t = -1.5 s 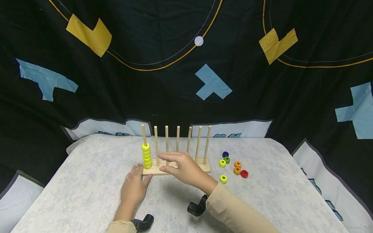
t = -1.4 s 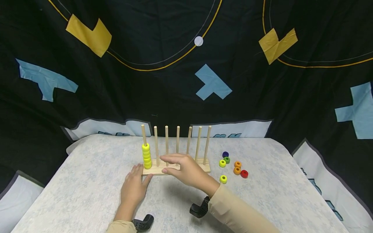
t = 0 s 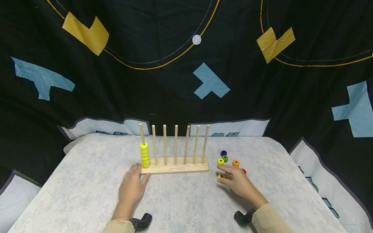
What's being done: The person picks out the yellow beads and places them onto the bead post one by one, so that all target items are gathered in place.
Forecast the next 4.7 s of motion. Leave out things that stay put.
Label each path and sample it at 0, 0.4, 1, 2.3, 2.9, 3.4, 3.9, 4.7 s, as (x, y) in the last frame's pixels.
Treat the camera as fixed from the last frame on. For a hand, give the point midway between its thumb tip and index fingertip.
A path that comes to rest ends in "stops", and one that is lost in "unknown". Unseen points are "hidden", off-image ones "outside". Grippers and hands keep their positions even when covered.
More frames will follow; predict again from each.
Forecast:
yellow bead: (220, 177) (220, 177) (222, 177) (213, 171) (197, 170) (178, 167) (165, 153) (164, 126)
right hand: (212, 172) (215, 177) (214, 176) (206, 171) (190, 169) (172, 165) (159, 153) (159, 126)

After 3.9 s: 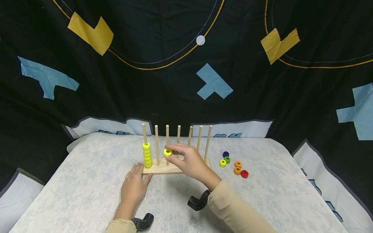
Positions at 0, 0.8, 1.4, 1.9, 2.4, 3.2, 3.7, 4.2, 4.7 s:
yellow bead: (167, 153) (167, 126) (159, 121) (152, 120) (144, 122) (146, 141) stops
right hand: (162, 153) (162, 126) (153, 120) (146, 120) (138, 122) (137, 124) (138, 126) (150, 145) (172, 166)

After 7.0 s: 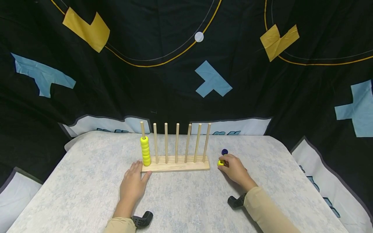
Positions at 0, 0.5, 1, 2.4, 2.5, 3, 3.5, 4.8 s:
yellow bead: (221, 163) (214, 166) (194, 168) (166, 122) (164, 120) (150, 118) (143, 120) (143, 135)
right hand: (213, 162) (206, 165) (187, 168) (160, 122) (158, 120) (145, 118) (137, 120) (136, 124)

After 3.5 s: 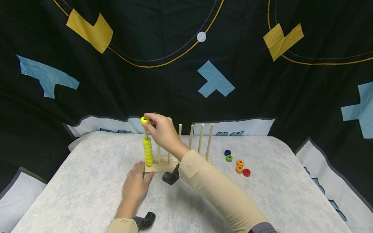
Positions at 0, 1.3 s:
yellow bead: (145, 120) (146, 136)

